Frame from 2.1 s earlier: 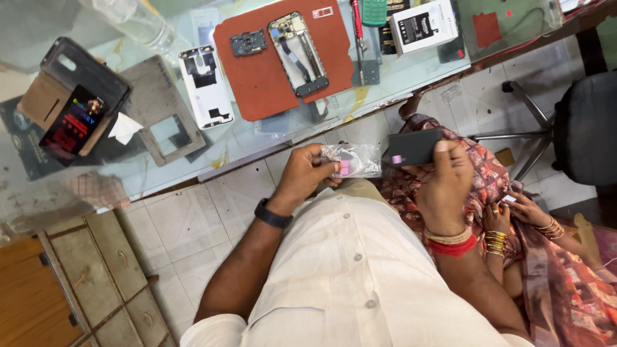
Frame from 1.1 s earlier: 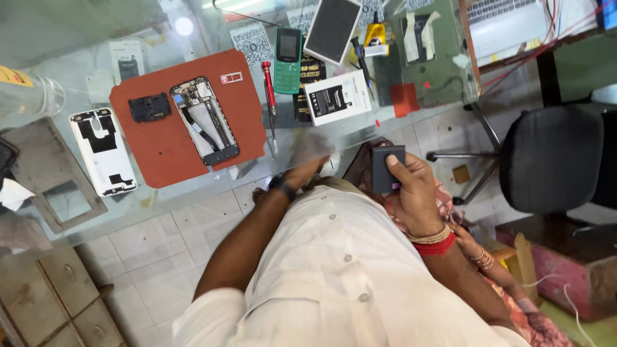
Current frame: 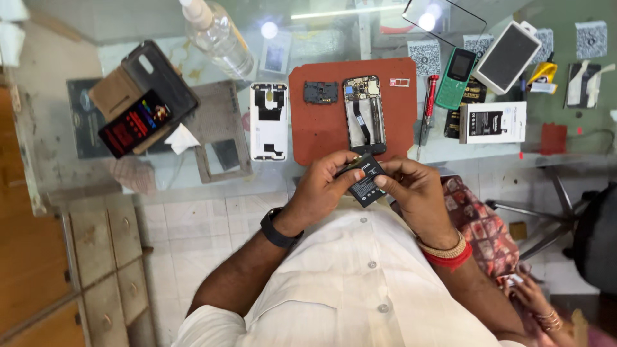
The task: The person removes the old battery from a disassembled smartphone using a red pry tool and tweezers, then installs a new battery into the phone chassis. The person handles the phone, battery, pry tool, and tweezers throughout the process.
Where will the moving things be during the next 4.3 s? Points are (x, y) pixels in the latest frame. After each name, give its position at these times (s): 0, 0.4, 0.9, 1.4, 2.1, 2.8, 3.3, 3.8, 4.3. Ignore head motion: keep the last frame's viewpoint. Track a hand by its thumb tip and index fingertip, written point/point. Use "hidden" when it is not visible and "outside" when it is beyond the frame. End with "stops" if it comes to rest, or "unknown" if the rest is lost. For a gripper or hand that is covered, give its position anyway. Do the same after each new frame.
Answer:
black phone battery: (366, 180) (431, 142) (441, 121) (409, 102) (368, 118) (366, 122) (365, 120) (365, 120) (376, 122)
left hand: (360, 171)/(367, 163) (355, 147)/(357, 129) (359, 133)/(360, 122) (382, 181)/(373, 166) (376, 185)/(372, 173) (359, 193)/(357, 182) (343, 169)/(339, 160) (327, 155)/(322, 145) (328, 168)/(324, 151)
right hand: (381, 176)/(383, 162) (442, 148)/(438, 136) (454, 125)/(449, 115) (419, 109)/(428, 80) (380, 116)/(381, 92) (378, 119)/(382, 94) (387, 111)/(391, 99) (347, 147)/(403, 94) (367, 138)/(425, 91)

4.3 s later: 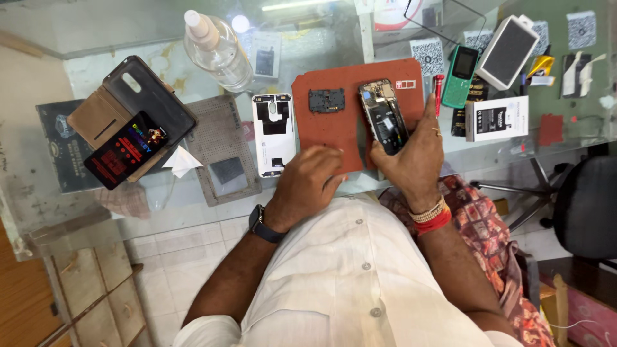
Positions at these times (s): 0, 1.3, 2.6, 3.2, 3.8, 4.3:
left hand: (346, 179)/(341, 162) (375, 179)/(379, 128) unknown
right hand: (379, 143)/(439, 93) (378, 146)/(388, 126) (374, 151)/(379, 149) (375, 151)/(380, 149) (377, 150)/(390, 154) (387, 136)/(395, 132)

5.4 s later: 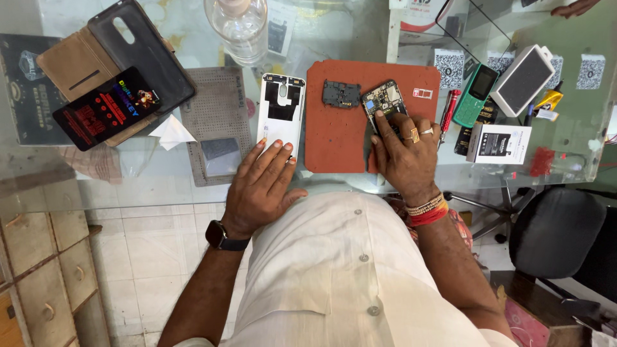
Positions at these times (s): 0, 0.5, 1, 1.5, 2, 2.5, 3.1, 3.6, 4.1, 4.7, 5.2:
left hand: (308, 193)/(293, 161) (309, 194)/(293, 162) (310, 194)/(293, 162) (309, 195)/(292, 163) (309, 195)/(291, 162) (309, 194)/(291, 163) (309, 195)/(291, 163) (309, 195)/(290, 162) (308, 193)/(288, 160) (309, 193)/(292, 162) (360, 174)/(359, 151)
right hand: (374, 135)/(377, 111) (373, 136)/(376, 112) (377, 136)/(381, 117) (378, 133)/(377, 113) (377, 133)/(375, 113) (378, 133)/(375, 113) (379, 133)/(376, 113) (373, 132)/(376, 112) (393, 125)/(400, 109) (393, 119)/(394, 103) (395, 112)/(394, 103)

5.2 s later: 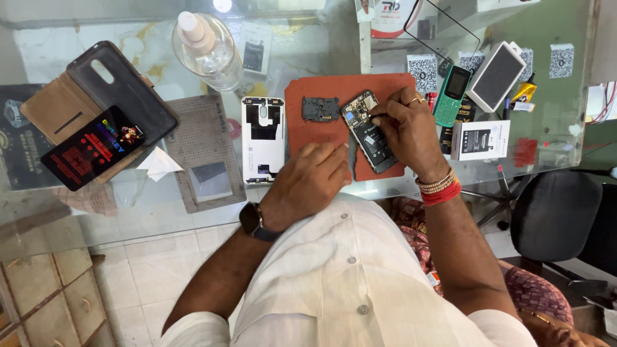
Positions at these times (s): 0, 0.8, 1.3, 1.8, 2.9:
left hand: (347, 185)/(343, 163) (355, 171)/(357, 165) (354, 168)/(360, 156) (356, 170)/(360, 158) (358, 168)/(355, 162)
right hand: (376, 120)/(374, 112) (401, 161)/(396, 156) (400, 159)/(396, 154) (394, 152)/(396, 149) (374, 119)/(375, 112)

